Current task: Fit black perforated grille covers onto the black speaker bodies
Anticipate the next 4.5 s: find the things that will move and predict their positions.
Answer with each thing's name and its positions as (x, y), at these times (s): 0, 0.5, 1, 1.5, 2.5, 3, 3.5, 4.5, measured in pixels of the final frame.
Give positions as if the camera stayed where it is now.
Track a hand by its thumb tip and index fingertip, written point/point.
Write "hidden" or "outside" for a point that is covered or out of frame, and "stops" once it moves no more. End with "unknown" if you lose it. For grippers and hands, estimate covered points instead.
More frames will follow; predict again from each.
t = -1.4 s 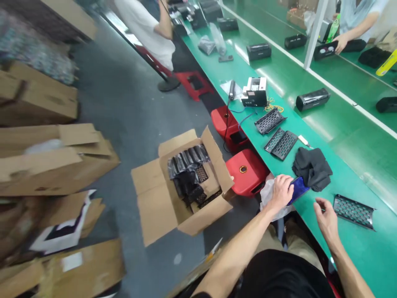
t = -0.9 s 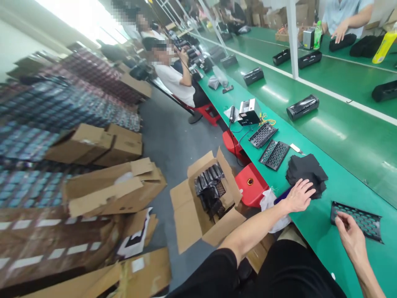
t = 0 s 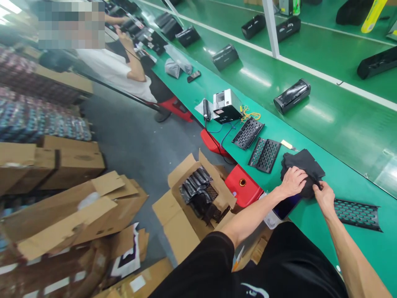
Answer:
black perforated grille cover: (356, 214) (355, 214) (351, 211) (358, 209) (358, 209) (355, 209) (373, 216) (370, 211)
black mesh fabric sheet: (305, 171) (308, 176) (309, 178) (314, 182) (356, 218) (355, 212) (375, 216) (368, 211)
left hand: (306, 181)/(309, 177) (312, 181)/(310, 175) (306, 168)/(304, 171) (306, 164)/(304, 171) (342, 202)/(338, 205) (338, 193)/(337, 188) (359, 197)/(348, 189) (364, 192)/(347, 182)
right hand: (313, 182)/(316, 182) (346, 197)/(346, 194) (367, 208)/(368, 207) (331, 197)/(329, 191) (366, 216)/(366, 223) (371, 212)/(373, 216) outside (391, 222)/(387, 224)

